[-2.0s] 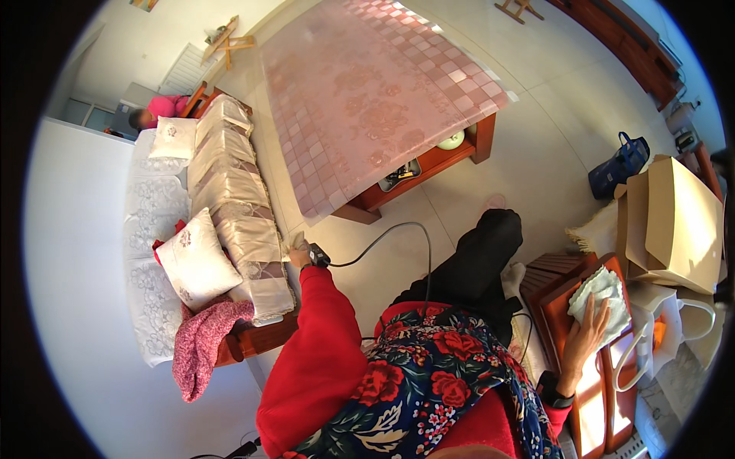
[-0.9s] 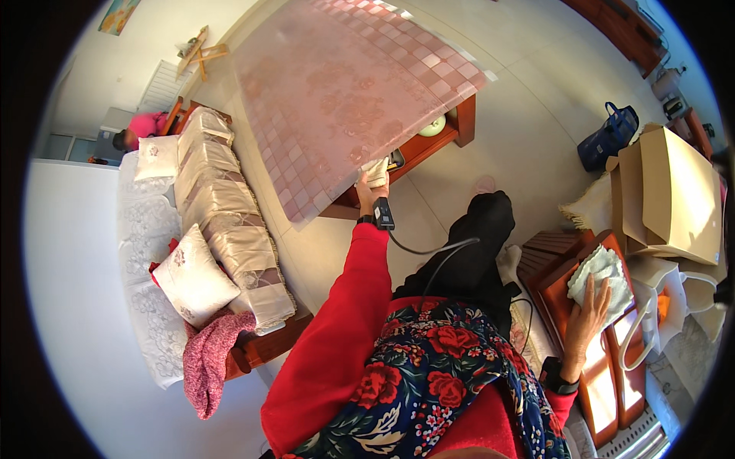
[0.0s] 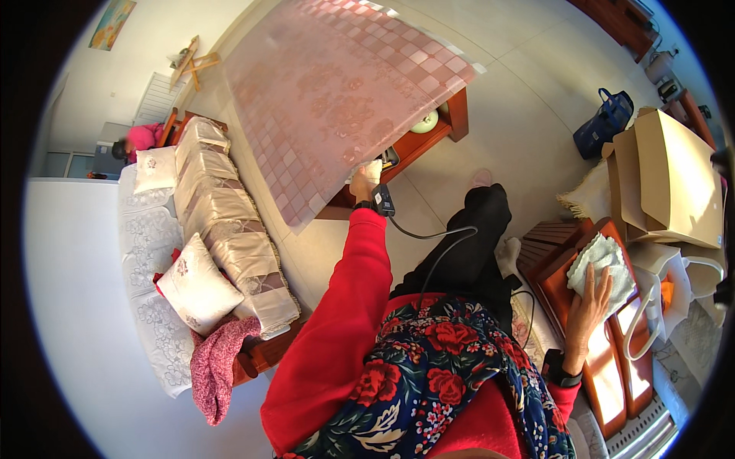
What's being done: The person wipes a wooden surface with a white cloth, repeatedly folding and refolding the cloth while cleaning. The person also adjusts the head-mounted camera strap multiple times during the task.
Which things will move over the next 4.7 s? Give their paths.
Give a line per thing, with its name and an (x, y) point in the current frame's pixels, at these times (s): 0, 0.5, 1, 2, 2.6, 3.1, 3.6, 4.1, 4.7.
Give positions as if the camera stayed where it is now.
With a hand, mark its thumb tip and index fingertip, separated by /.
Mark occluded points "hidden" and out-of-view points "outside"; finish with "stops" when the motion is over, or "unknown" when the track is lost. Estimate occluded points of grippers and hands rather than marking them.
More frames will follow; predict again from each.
frayed cream rag: (370, 171) (366, 169) (348, 173) (457, 136) (578, 271) (571, 279) (567, 243) (565, 239) (558, 234)
pale gray-white cloth with scalloped edges: (602, 272) (601, 271) (601, 272) (590, 275) (624, 404) (614, 336) (610, 299) (604, 317) (602, 296)
left hand: (359, 164)/(361, 166) (356, 164)/(358, 165) (339, 165)/(338, 164) (457, 133)/(459, 126) (582, 266)/(586, 263) (579, 276)/(581, 269) (567, 226)/(574, 227) (564, 214)/(573, 221) (552, 236)/(564, 220)
right hand: (584, 299)/(592, 265) (585, 299)/(592, 264) (585, 300)/(593, 265) (565, 292)/(575, 265) (617, 389)/(629, 390) (592, 335)/(611, 320) (629, 315)/(623, 297) (625, 322)/(627, 305) (617, 311)/(633, 302)

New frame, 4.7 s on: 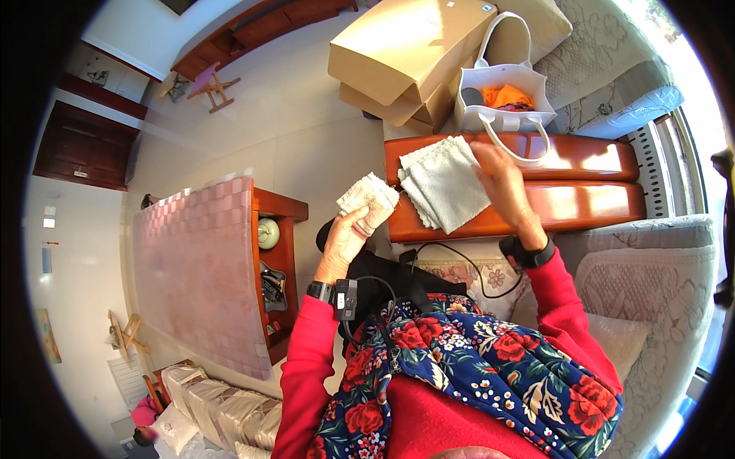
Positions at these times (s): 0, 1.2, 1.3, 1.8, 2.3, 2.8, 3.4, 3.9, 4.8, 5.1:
frayed cream rag: (369, 201) (360, 214) (361, 214) (356, 216) (354, 212) (348, 214) (349, 211) (351, 211) (344, 215) (340, 220)
pale gray-white cloth with scalloped edges: (444, 184) (447, 173) (442, 175) (441, 177) (438, 181) (440, 181) (437, 184) (441, 182) (420, 169) (399, 189)
left hand: (364, 209)/(364, 188) (355, 221)/(357, 203) (356, 221)/(358, 203) (352, 223)/(354, 206) (348, 219)/(351, 201) (342, 220)/(346, 203) (343, 217)/(347, 200) (344, 217)/(347, 200) (337, 221)/(341, 205) (336, 223)/(338, 209)
right hand: (473, 171)/(472, 149) (482, 175)/(472, 155) (460, 194)/(446, 180) (456, 208)/(441, 192) (432, 180)/(442, 175) (431, 171)/(438, 174) (455, 173)/(451, 159) (461, 174)/(474, 163) (423, 203)/(423, 188) (408, 226)/(392, 199)

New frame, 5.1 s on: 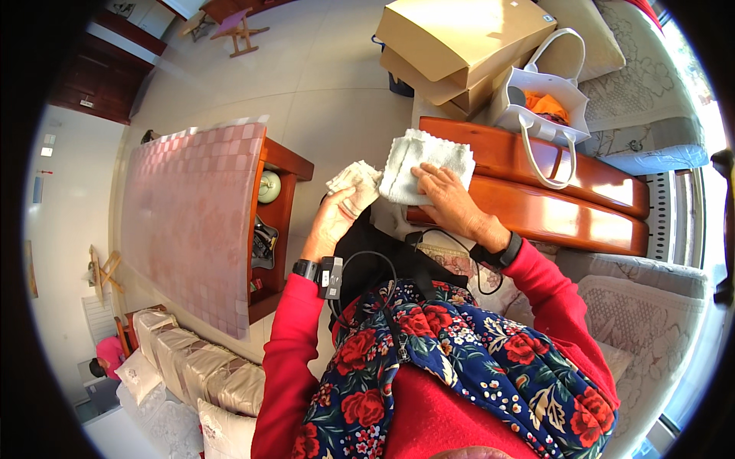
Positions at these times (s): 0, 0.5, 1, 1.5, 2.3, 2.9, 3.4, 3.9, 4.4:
frayed cream rag: (355, 186) (360, 178) (356, 169) (354, 167) (358, 168) (396, 171) (425, 189) stops
pale gray-white cloth with scalloped edges: (425, 168) (491, 165) (508, 166) (464, 171) (574, 191) (599, 194) (633, 200) (617, 190) (474, 139)
left hand: (351, 189)/(355, 174) (350, 181)/(356, 164) (348, 172)/(353, 158) (352, 175)/(353, 156) (350, 170)/(353, 155) (388, 172)/(395, 156) (421, 187)/(426, 176) stops
right hand: (425, 207)/(416, 176) (496, 199)/(496, 170) (505, 193)/(493, 162) (467, 201)/(447, 177) (562, 219)/(558, 192) (582, 207)/(584, 182) (623, 188)/(626, 180) (604, 195)/(605, 173) (472, 170)/(448, 150)

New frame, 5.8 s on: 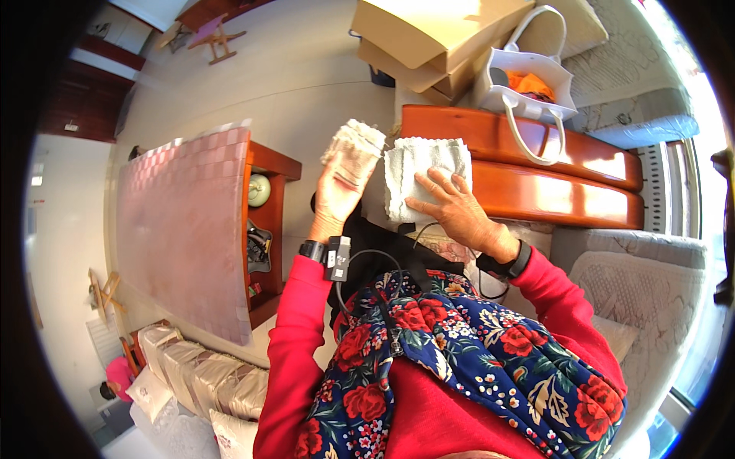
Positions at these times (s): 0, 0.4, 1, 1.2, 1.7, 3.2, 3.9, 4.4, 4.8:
frayed cream rag: (356, 147) (347, 157) (355, 165) (361, 165) (393, 179) (402, 187) stops
pale gray-white cloth with scalloped edges: (426, 178) (477, 150) (481, 157) (481, 157) (481, 157) (498, 151) (562, 163) (629, 180) (629, 172)
left hand: (335, 153)/(346, 138) (335, 167)/(342, 150) (344, 173)/(356, 153) (343, 170)/(364, 151) (369, 169)/(394, 160) (399, 181)/(405, 168) stops
right hand: (443, 212)/(413, 200) (484, 182)/(466, 160) (420, 192)/(415, 190) (423, 181)/(422, 188) (408, 185)/(397, 180) (500, 182)/(491, 157) (552, 187)/(554, 164) (613, 175)/(624, 168) (620, 173)/(630, 166)

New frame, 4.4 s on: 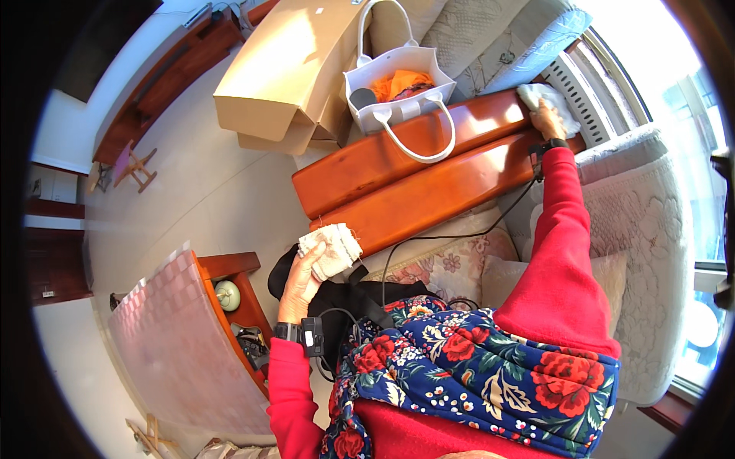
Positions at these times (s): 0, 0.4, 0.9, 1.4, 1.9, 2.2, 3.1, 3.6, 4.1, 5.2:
frayed cream rag: (331, 249) (330, 249) (327, 249) (273, 258) (275, 251) (292, 245) (273, 253) (271, 253) (283, 253) (363, 186)
pale gray-white cloth with scalloped edges: (549, 108) (546, 100) (456, 135) (318, 219) (358, 221) (507, 130) (355, 225) (358, 171) (367, 215) (367, 215)
left hand: (322, 244)/(327, 232) (320, 243)/(327, 231) (312, 243)/(321, 229) (247, 264)/(258, 247) (249, 257)/(259, 241) (269, 246)/(280, 234) (253, 257)/(260, 245) (251, 257)/(259, 247) (265, 256)/(274, 241) (295, 273)/(294, 267)
right hand: (531, 112)/(539, 99) (538, 106)/(544, 93) (461, 164)/(445, 142) (335, 250)/(308, 241) (393, 231)/(369, 233) (517, 151)/(507, 137) (364, 256)/(350, 246) (384, 194)/(363, 174) (335, 247)/(322, 213) (368, 185)/(363, 179)

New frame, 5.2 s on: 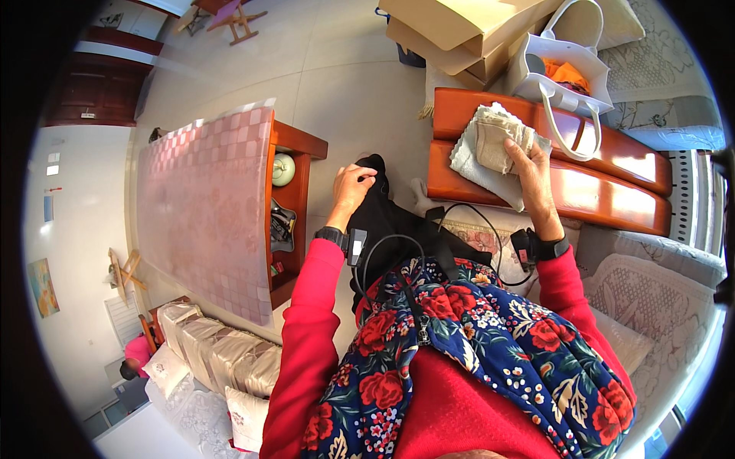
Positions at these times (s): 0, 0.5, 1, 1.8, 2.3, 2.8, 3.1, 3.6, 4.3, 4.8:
frayed cream rag: (502, 139) (502, 143) (500, 143) (498, 141) (449, 162) (422, 155) (425, 157) (421, 149) (409, 154) (425, 158)
pale gray-white cloth with scalloped edges: (487, 165) (487, 165) (487, 165) (487, 165) (487, 165) (518, 151) (636, 185) (528, 161) (660, 186) (652, 174)
left hand: (372, 180)/(374, 174) (376, 191)/(382, 185) (377, 165)/(377, 164) (401, 129)/(409, 131) (414, 153)/(449, 146) (409, 147)/(417, 137) (410, 146)/(419, 138) (402, 140)/(413, 131) (389, 146)/(401, 136) (407, 146)/(420, 141)
right hand: (509, 140)/(503, 132) (509, 144)/(503, 136) (508, 145)/(503, 135) (506, 144)/(498, 138) (460, 162)/(451, 155) (510, 190)/(505, 161) (620, 190)/(630, 175) (514, 195)/(508, 168) (652, 176)/(658, 167) (635, 163)/(642, 149)

